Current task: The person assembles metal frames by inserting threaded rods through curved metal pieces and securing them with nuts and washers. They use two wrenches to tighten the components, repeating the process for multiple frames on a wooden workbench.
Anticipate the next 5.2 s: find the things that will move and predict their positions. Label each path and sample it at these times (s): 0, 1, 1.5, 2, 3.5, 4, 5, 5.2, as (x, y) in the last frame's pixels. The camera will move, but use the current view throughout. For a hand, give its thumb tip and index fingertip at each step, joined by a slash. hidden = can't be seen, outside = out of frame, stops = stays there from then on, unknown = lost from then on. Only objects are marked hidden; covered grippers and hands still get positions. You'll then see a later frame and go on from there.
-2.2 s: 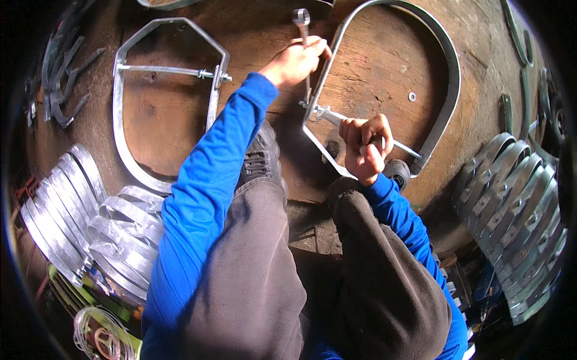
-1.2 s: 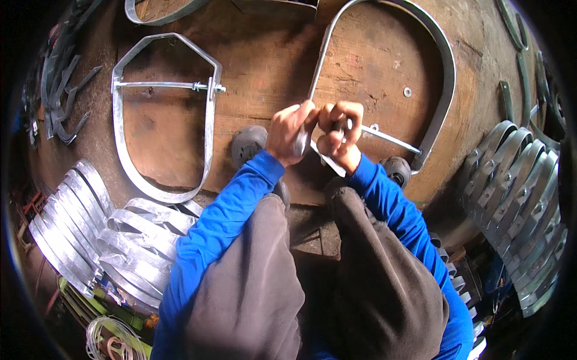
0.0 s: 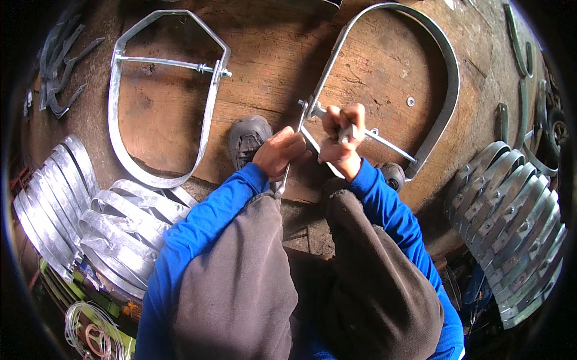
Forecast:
combination wrench with ring end: (290, 151) (291, 149) (293, 149) (295, 151) (433, 136) (431, 129) (412, 190) (412, 190)
double open-ended wrench: (335, 124) (344, 127) (336, 99) (343, 79) (457, 169) (446, 145) (430, 133) (430, 131)
left hand: (306, 156)/(300, 152) (306, 152)/(299, 149) (311, 150)/(300, 149) (312, 152)/(301, 151) (445, 136)/(431, 144) (441, 129)/(429, 138) (420, 190)/(416, 187) (417, 192)/(414, 189)
right hand: (332, 147)/(335, 119) (356, 129)/(352, 131) (360, 77)/(355, 87) (369, 36)/(365, 37) (478, 158)/(464, 152) (468, 128)/(456, 123) (451, 110)/(445, 108) (450, 108)/(440, 107)

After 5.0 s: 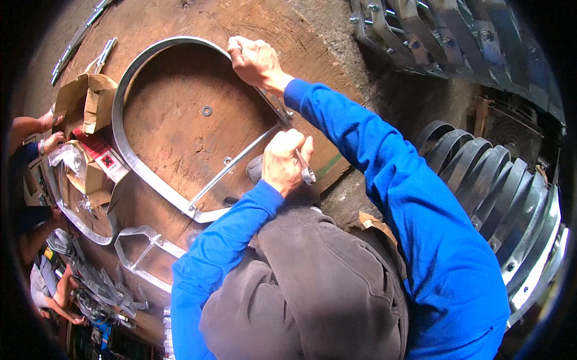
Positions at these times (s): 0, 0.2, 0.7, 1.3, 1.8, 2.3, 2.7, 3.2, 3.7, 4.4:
combination wrench with ring end: (298, 156) (303, 152) (300, 156) (305, 153) (316, 151) (261, 141) (141, 239) (166, 228) (163, 232) (152, 255)
double open-ended wrench: (261, 81) (264, 77) (283, 61) (309, 104) (282, 76) (287, 70) (180, 163) (175, 200) (189, 197) (167, 176)
left hand: (310, 140)/(300, 147) (313, 144)/(303, 150) (310, 141)/(299, 148) (310, 142)/(305, 142) (317, 146)/(310, 150) (255, 129)/(263, 145) (138, 209)/(160, 220) (170, 206)/(177, 201) (170, 208)/(175, 201) (159, 207)/(180, 198)
right hand: (235, 45)/(236, 48) (235, 44)/(239, 51) (249, 18)/(251, 26) (309, 86)/(299, 93) (258, 48)/(256, 50) (273, 4)/(270, 32) (136, 160)/(151, 163) (142, 224)/(150, 208) (164, 220)/(167, 212) (138, 201)/(138, 196)

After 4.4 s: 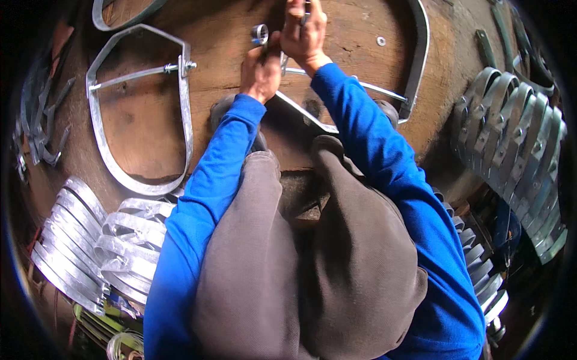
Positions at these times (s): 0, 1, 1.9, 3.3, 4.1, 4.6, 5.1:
steel hanger frame with threaded rod: (356, 54) (356, 54) outside (171, 352) outside stops
steel hanger frame with threaded rod: (142, 108) (142, 108) (142, 108) (142, 108) (142, 108) (128, 94) (399, 211)
combination wrench with ring end: (270, 52) outside stops
double open-ended wrench: (298, 31) (355, 18) stops
left hand: (271, 39)/(277, 59) (349, 43)/(335, 27) (348, 57)/(299, 26) (166, 320)/(165, 317) (182, 161)/(178, 162) unknown
right hand: (283, 8)/(285, 5) (389, 61)/(404, 54) (405, 62)/(416, 71) (175, 311)/(160, 300) (485, 241)/(493, 219) (511, 258)/(523, 234) (536, 266)/(537, 242)

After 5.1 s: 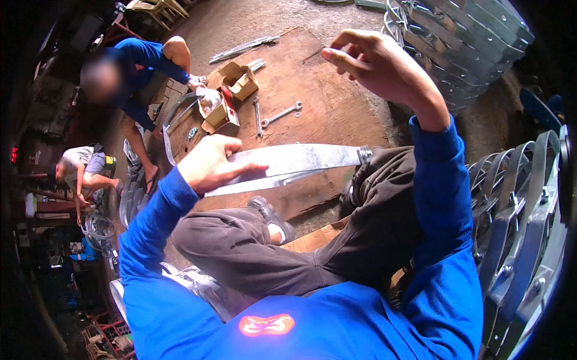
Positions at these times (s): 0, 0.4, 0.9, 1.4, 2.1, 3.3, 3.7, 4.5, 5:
steel hanger frame with threaded rod: (270, 165) (300, 131) (301, 129) (300, 134) (286, 133) (298, 136) (300, 137) (295, 131) (297, 132)
left hand: (261, 164)/(233, 163) (308, 72)/(290, 74) (338, 134)/(327, 125) (316, 183)/(317, 183) (211, 106)/(213, 108) (269, 175)/(267, 170) (270, 175)/(268, 170) (279, 175)/(276, 171) (279, 174)/(277, 171)
right hand: (327, 54)/(337, 54) (321, 59)/(330, 61) (324, 44)/(335, 48) (294, 50)/(307, 51) (380, 115)/(379, 118) (343, 144)/(334, 136) (346, 146)/(336, 136) (352, 142)/(342, 136) (351, 145)/(343, 139)

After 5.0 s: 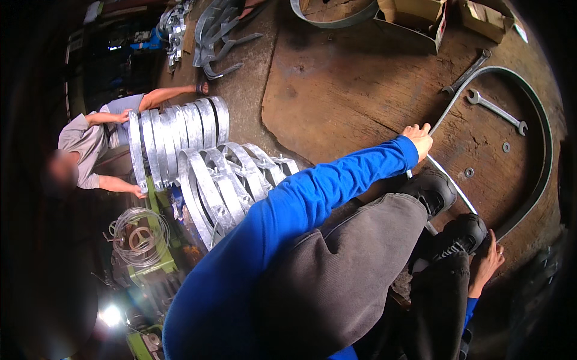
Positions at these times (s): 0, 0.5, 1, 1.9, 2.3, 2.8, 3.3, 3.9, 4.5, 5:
steel hanger frame with threaded rod: (484, 156) (488, 157) (480, 168) (477, 174) (476, 172) (476, 172) (474, 169) (482, 163) stops
combination wrench with ring end: (467, 72) (467, 72) (467, 72) (467, 72) (467, 72) (467, 72) (467, 72) (467, 72) (460, 73) (520, 184)
double open-ended wrench: (497, 112) (497, 112) (497, 112) (497, 112) (497, 112) (497, 112) (497, 112) (501, 115) (501, 148) (509, 291)
left hand: (420, 156)/(421, 149) (420, 155)/(421, 148) (415, 154)/(418, 145) (413, 153)/(417, 145) (413, 152)/(417, 142) (413, 152)/(417, 144) (411, 153)/(416, 145) (444, 73)/(441, 69) (441, 73)/(435, 64) (493, 171)/(491, 143)
right hand: (487, 246)/(493, 231) (485, 255)/(494, 233) (480, 255)/(492, 230) (480, 254)/(494, 231) (487, 243)/(496, 226) (482, 244)/(488, 235) (484, 242)/(490, 232) (499, 119)/(499, 115) (499, 152)/(503, 148) (504, 280)/(505, 282)

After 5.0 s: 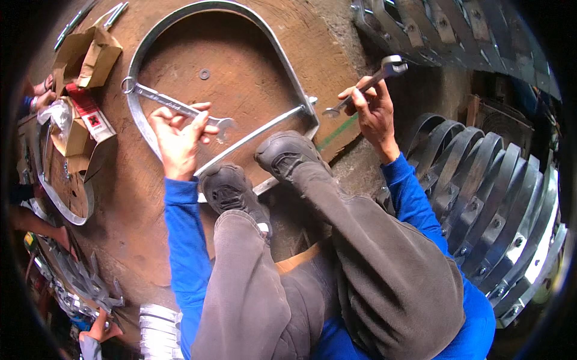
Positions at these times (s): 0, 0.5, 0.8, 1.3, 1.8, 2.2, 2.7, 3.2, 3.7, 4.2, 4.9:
combination wrench with ring end: (178, 106) (281, 91) (236, 74) (130, 201) (172, 203) (174, 197) (154, 191) (237, 85) (272, 76) (273, 67) (277, 81)
double open-ended wrench: (363, 88) (370, 106) (348, 92) (333, 97) (320, 115) (311, 114) (315, 107) (347, 106) (343, 130) (340, 139) (337, 48)
left hand: (201, 115)/(174, 113) (273, 98)/(281, 90) (242, 82)/(244, 84) (138, 189)/(142, 189) (172, 186)/(181, 188) (183, 185)/(185, 186) (156, 187)/(162, 186) (238, 74)/(250, 86) (270, 63)/(277, 74) (274, 54)/(279, 69) (277, 71)/(282, 82)
right hand: (352, 91)/(357, 87) (351, 114)/(342, 111) (317, 100)/(314, 97) (307, 99)/(312, 104) (321, 99)/(320, 103) (319, 93)/(320, 101) (321, 87)/(323, 100) (358, 104)/(347, 106) (339, 147)/(336, 140) (334, 154)/(329, 144) (301, 42)/(303, 43)

